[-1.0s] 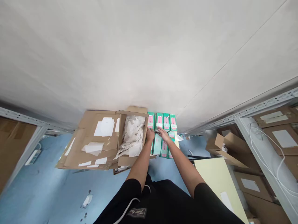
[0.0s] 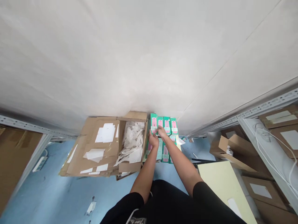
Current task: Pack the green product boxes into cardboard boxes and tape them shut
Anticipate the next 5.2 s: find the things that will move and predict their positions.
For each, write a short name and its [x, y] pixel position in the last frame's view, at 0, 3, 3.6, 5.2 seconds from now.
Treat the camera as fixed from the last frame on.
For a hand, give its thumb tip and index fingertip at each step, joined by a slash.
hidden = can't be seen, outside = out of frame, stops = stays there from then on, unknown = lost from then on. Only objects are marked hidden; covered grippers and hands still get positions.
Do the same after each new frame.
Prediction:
green product box: [154, 123] [245, 192] [240, 192] [236, 190]
right hand: [156, 129]/[155, 126] [228, 194]/[233, 192] [229, 190]/[232, 189] [294, 222]/outside

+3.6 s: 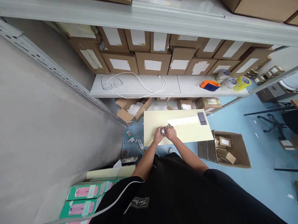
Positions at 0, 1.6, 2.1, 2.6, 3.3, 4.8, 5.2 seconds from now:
green product box: [164, 131] [164, 130] hidden hidden [169, 122] stops
light green bottle: hidden [173, 120] [184, 120] [193, 122] [200, 125] [199, 115] [199, 116]
right hand: [164, 134]/[164, 129] [176, 121]/[176, 113] [187, 122]/[186, 111] [195, 123]/[194, 111] [207, 135]/[201, 113] [198, 127]/[207, 108] [198, 127]/[206, 110]

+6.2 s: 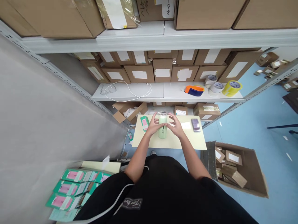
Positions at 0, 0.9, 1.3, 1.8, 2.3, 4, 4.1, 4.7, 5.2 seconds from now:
green product box: [145, 123] [144, 124] [146, 126] [149, 128] [148, 128] [144, 121] stops
light green bottle: [162, 125] [156, 125] [155, 125] [149, 112] [149, 119] [143, 120] [142, 119] [142, 119] hidden
left hand: [164, 124]/[156, 112] [147, 121]/[144, 116] unknown
right hand: [165, 124]/[167, 114] [157, 116]/[159, 115] [157, 118]/[160, 117] [154, 108]/[157, 106] [153, 114]/[156, 112] [143, 120]/[146, 119] [142, 118]/[145, 118] [144, 120]/[147, 117] [163, 117]/[166, 115]

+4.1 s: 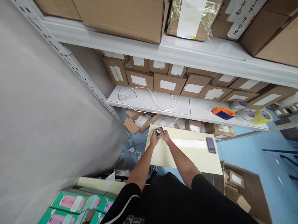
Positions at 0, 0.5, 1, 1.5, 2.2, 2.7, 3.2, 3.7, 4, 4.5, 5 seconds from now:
orange and blue tape dispenser: [223, 113] [223, 113] [223, 113] [223, 113] [218, 109] [208, 139] [207, 155] [209, 157] stops
right hand: [160, 131]/[161, 131] [163, 133]/[165, 130] [188, 135]/[189, 132] [229, 124]/[231, 118] [220, 115]/[220, 110] [213, 146]/[212, 144] [209, 157]/[211, 158] [216, 148]/[214, 140] [211, 152]/[206, 142] [174, 205]/[168, 183] outside

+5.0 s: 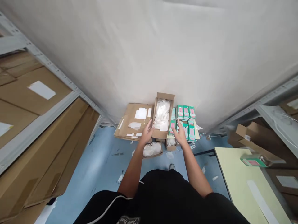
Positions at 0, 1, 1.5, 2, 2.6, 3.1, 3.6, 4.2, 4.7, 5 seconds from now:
small cardboard box with white labels: [141, 115] [141, 115] [138, 116] [136, 115] [129, 108] [155, 120] [216, 165] [259, 178] [278, 190] [277, 193]
left hand: [155, 127]/[152, 120] [130, 121]/[127, 119] [127, 123]/[128, 122] [124, 120]/[125, 119] [111, 115]/[116, 111] [134, 129]/[139, 118] [188, 158]/[195, 146] [229, 159]/[236, 156] [256, 168]/[260, 167] [263, 179]/[267, 177]
right hand: [173, 127]/[178, 119] [141, 120]/[142, 115] [141, 127]/[142, 123] [140, 124]/[145, 120] [137, 116]/[141, 112] [165, 139]/[169, 130] [223, 207]/[231, 195] [261, 212]/[270, 210] [273, 219]/[277, 215] [263, 212]/[270, 210]

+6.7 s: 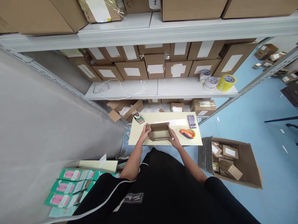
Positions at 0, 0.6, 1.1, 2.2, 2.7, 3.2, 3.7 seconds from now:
small cardboard box with white labels: [160, 131] [159, 133] [159, 133] [160, 124] [160, 130] [159, 129] [165, 135]
left hand: [151, 128]/[148, 123] [151, 129]/[150, 127] [153, 132]/[151, 130] unknown
right hand: [167, 138]/[169, 129] [166, 136]/[167, 131] [166, 135]/[170, 128] [166, 127]/[170, 120] [166, 133]/[170, 126] [167, 133]/[169, 125] [173, 139]/[175, 131]

